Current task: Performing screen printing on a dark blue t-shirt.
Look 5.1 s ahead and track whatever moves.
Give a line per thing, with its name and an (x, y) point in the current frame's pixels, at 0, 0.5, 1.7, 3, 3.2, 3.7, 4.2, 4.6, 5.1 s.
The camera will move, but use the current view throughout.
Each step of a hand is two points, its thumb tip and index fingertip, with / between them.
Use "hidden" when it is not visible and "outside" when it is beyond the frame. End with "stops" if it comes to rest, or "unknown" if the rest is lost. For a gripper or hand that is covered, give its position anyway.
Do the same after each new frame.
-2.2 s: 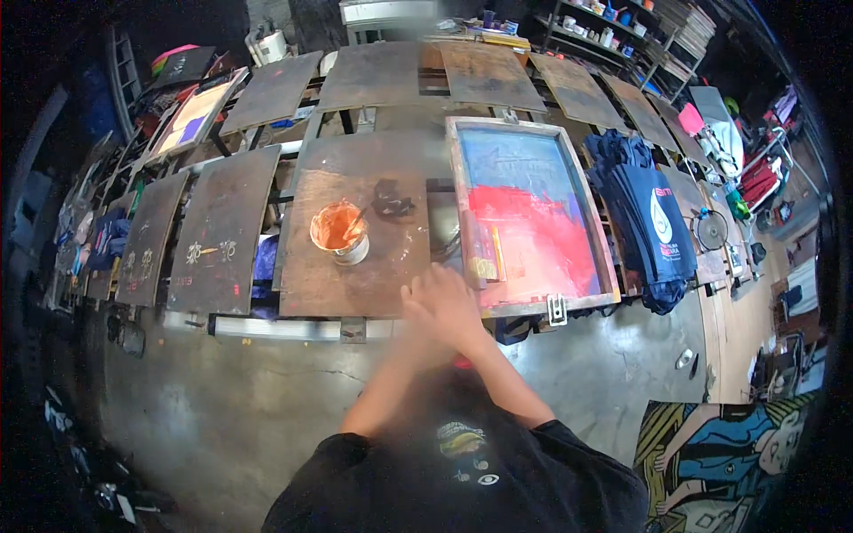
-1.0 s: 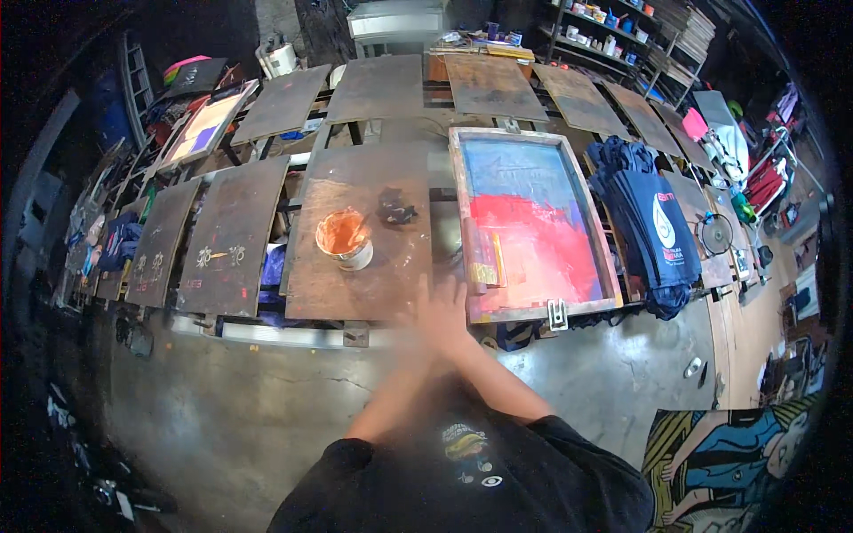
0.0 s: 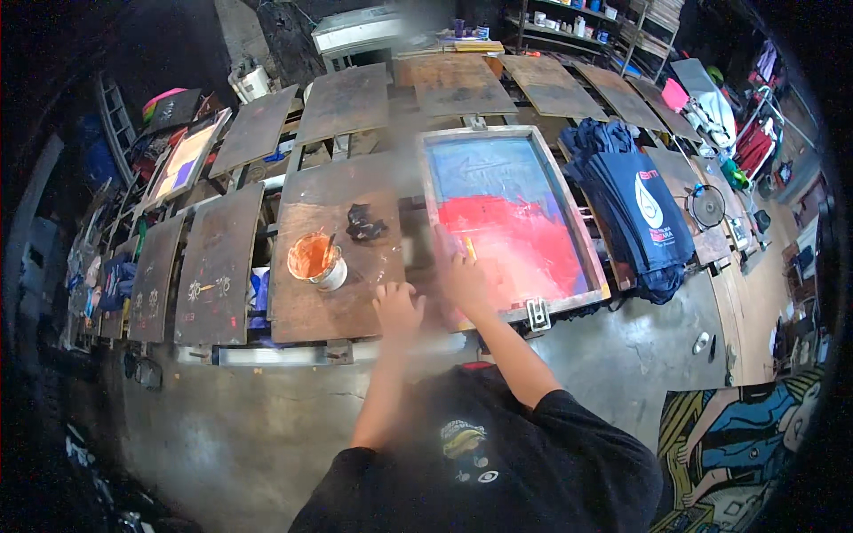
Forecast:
wooden-handled squeegee: (460, 251) (495, 219) (485, 256) (490, 297) (487, 292) (483, 271) (485, 272) (486, 273) (482, 282)
left hand: (424, 301)/(413, 295) (458, 287)/(448, 280) (466, 278)/(458, 261) (472, 316)/(465, 301) (473, 310)/(463, 289) (468, 282)/(458, 262) (470, 296)/(463, 273) (474, 292)/(465, 272) (467, 303)/(459, 279)
right hand: (451, 272)/(460, 251) (501, 232)/(503, 225) (496, 260)/(492, 255) (506, 305)/(505, 295) (503, 296)/(501, 288) (493, 281)/(489, 265) (497, 285)/(492, 273) (500, 286)/(497, 271) (493, 296)/(495, 279)

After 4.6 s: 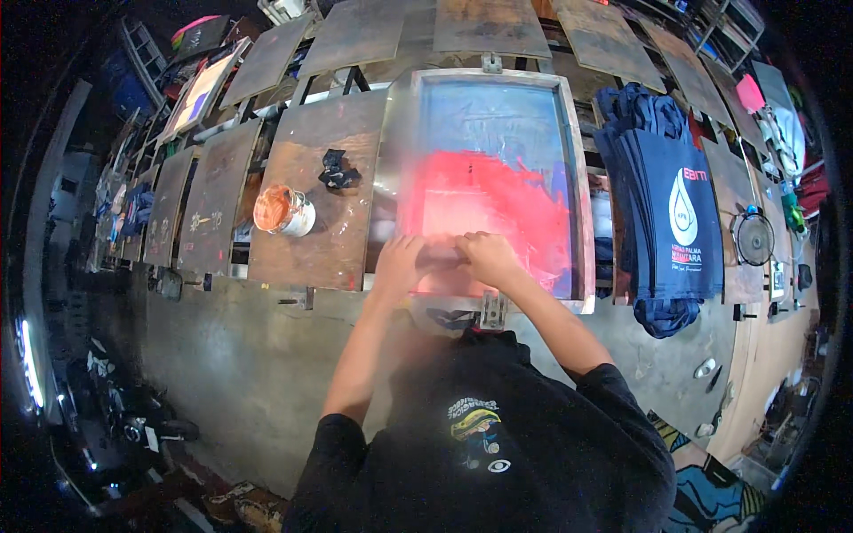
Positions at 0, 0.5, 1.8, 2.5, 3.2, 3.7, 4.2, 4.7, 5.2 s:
wooden-handled squeegee: (441, 253) (439, 262) (436, 242) (441, 259) (444, 271) (450, 246) (518, 244) (474, 221) (526, 242)
left hand: (433, 267)/(425, 244) (427, 275)/(423, 248) (426, 253)/(415, 229) (428, 272)/(420, 249) (438, 288)/(426, 263) (446, 255)/(435, 231) (510, 250)/(522, 225) (462, 220)/(480, 198) (511, 241)/(533, 217)
right hand: (464, 267)/(465, 249) (453, 276)/(462, 257) (455, 253)/(457, 236) (464, 265)/(460, 256) (466, 276)/(466, 263) (468, 254)/(471, 236) (529, 268)/(540, 255) (482, 242)/(493, 232) (524, 261)/(542, 247)

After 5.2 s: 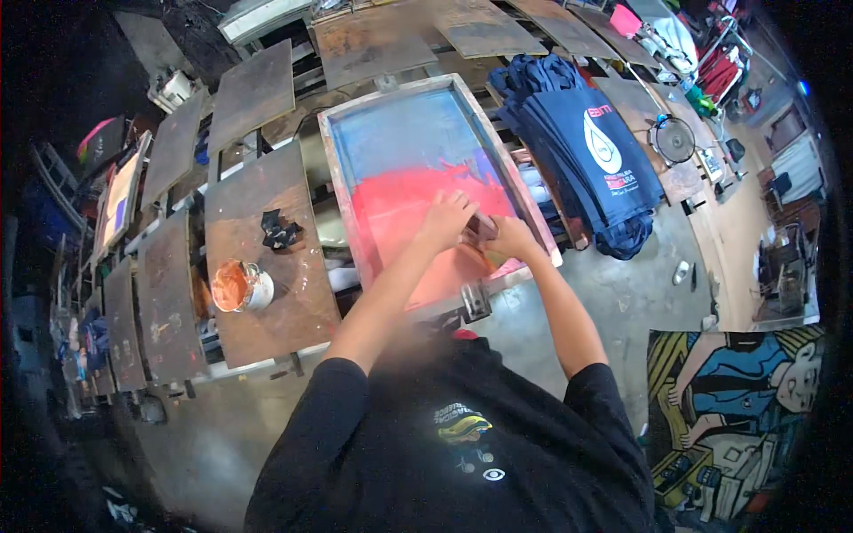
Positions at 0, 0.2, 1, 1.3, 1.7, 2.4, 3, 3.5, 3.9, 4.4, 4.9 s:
wooden-handled squeegee: (476, 229) (474, 234) (470, 229) (453, 225) (455, 221) (439, 231) (433, 240) (426, 260) (407, 258) (387, 237) (419, 289)
left hand: (462, 233)/(474, 204) (458, 240)/(473, 210) (454, 230)/(470, 206) (437, 227)/(455, 201) (439, 227)/(452, 200) (422, 235)/(440, 208) (416, 241)/(433, 214) (412, 271)/(415, 243) (408, 274)/(393, 246) (391, 251)/(370, 234) (414, 302)/(401, 290)
right hand: (481, 246)/(492, 228) (473, 252)/(488, 234) (466, 248)/(486, 231) (446, 240)/(467, 229) (451, 235)/(470, 220) (434, 246)/(453, 235) (428, 254)/(447, 241) (433, 274)/(443, 253) (422, 269)/(410, 246) (407, 240)/(394, 223) (436, 278)/(433, 274)

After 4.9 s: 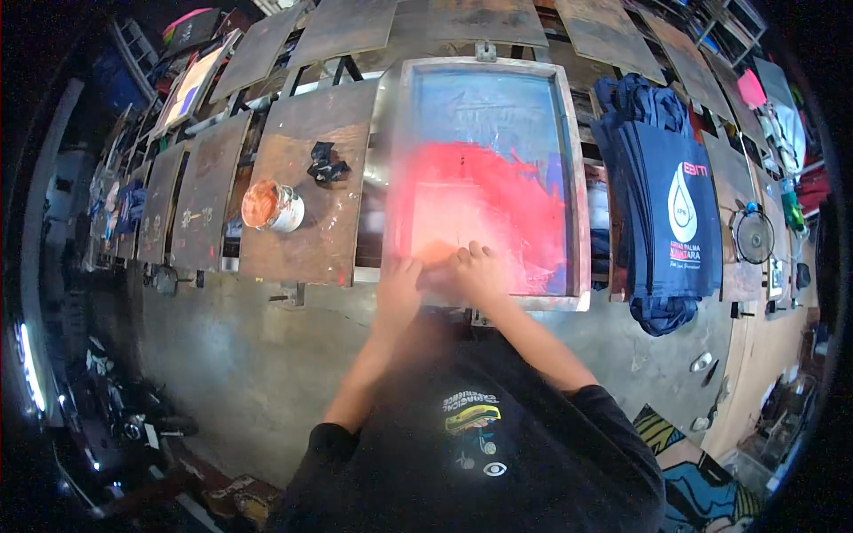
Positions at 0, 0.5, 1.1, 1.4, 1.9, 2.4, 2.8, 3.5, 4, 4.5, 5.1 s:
wooden-handled squeegee: (439, 273) (435, 214) (438, 261) (439, 198) (436, 283) (481, 220) (486, 223) (486, 228) (484, 231) (500, 217) (488, 224)
left hand: (428, 284)/(420, 268) (432, 223)/(418, 209) (428, 272)/(419, 255) (430, 211)/(423, 194) (426, 293)/(419, 275) (403, 235)/(397, 214) (414, 222)/(409, 188) (456, 242)/(442, 171) (459, 252)/(445, 181) (457, 238)/(433, 169) (482, 225)/(444, 152)
right hand: (459, 269)/(459, 264) (459, 223)/(459, 216) (459, 263)/(463, 257) (458, 205)/(460, 199) (455, 278)/(455, 271) (478, 241)/(478, 226) (487, 245)/(488, 223) (497, 249)/(471, 218) (494, 251)/(467, 221) (499, 233)/(457, 217) (493, 230)/(464, 215)

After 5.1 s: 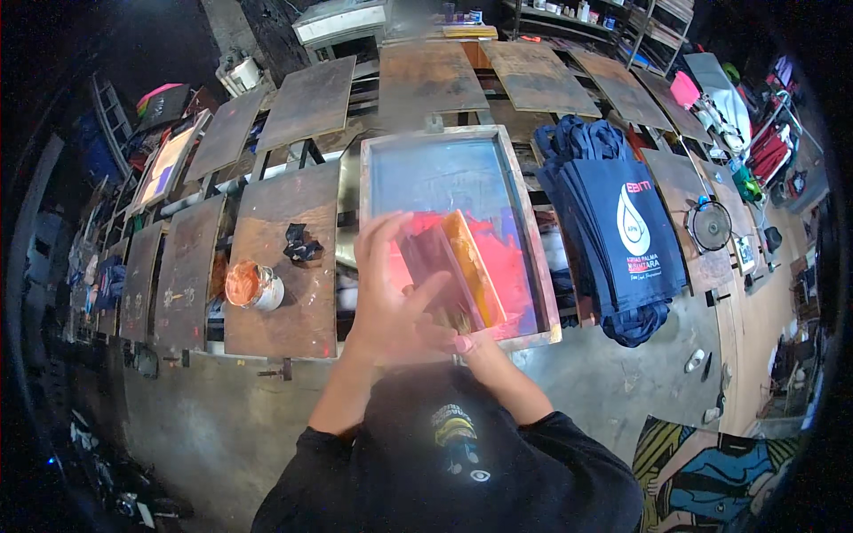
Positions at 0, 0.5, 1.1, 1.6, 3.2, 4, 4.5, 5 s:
wooden-handled squeegee: (452, 276) (477, 263) (448, 282) (449, 281) (411, 279) (422, 287) (415, 332) (474, 308)
left hand: (446, 276)/(407, 220) (350, 298)/(353, 297) (376, 356)/(381, 323) (388, 339)/(392, 330) (405, 293)/(400, 278) (414, 311)/(407, 292) (400, 340)/(398, 318) (468, 304)/(472, 282)
right hand: (456, 280)/(430, 273) (478, 266)/(440, 272) (453, 285)/(417, 294) (456, 277)/(433, 281) (428, 277)/(427, 267) (441, 295)/(443, 287) (441, 334)/(440, 326) (465, 325)/(478, 310)

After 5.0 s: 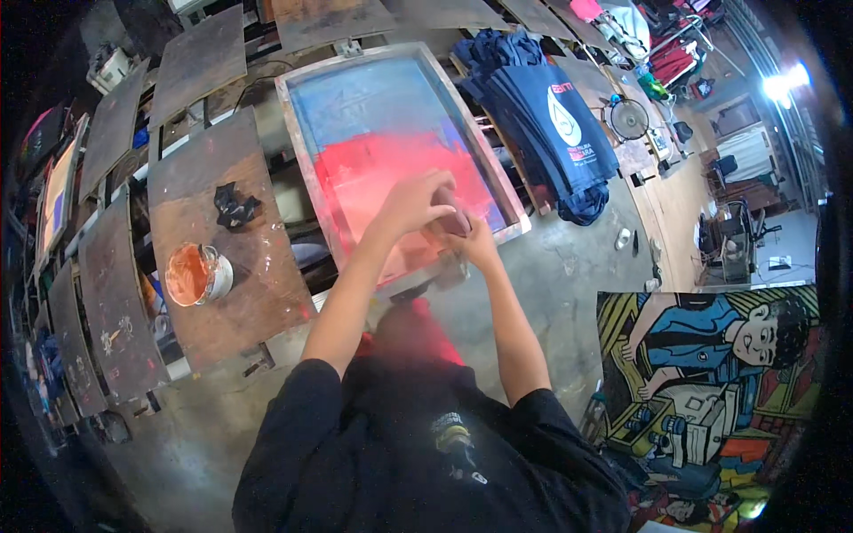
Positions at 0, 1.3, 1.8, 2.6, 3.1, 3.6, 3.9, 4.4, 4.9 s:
wooden-handled squeegee: (450, 216) (419, 208) (457, 200) (441, 198) (408, 211) (417, 191) (415, 204) (382, 237) (399, 230)
left hand: (448, 211)/(446, 189) (424, 176)/(413, 174) (469, 173)/(457, 168) (456, 182)/(433, 172) (425, 192)/(407, 172) (426, 188)/(409, 169) (427, 188)/(409, 179) (401, 200)/(395, 194) (420, 196)/(415, 191)
right hand: (442, 236)/(448, 219) (423, 225)/(435, 208) (461, 216)/(477, 200) (453, 211)/(462, 194) (415, 219)/(429, 202) (425, 209)/(436, 192) (430, 217)/(434, 208) (393, 239)/(403, 235) (409, 231)/(423, 228)

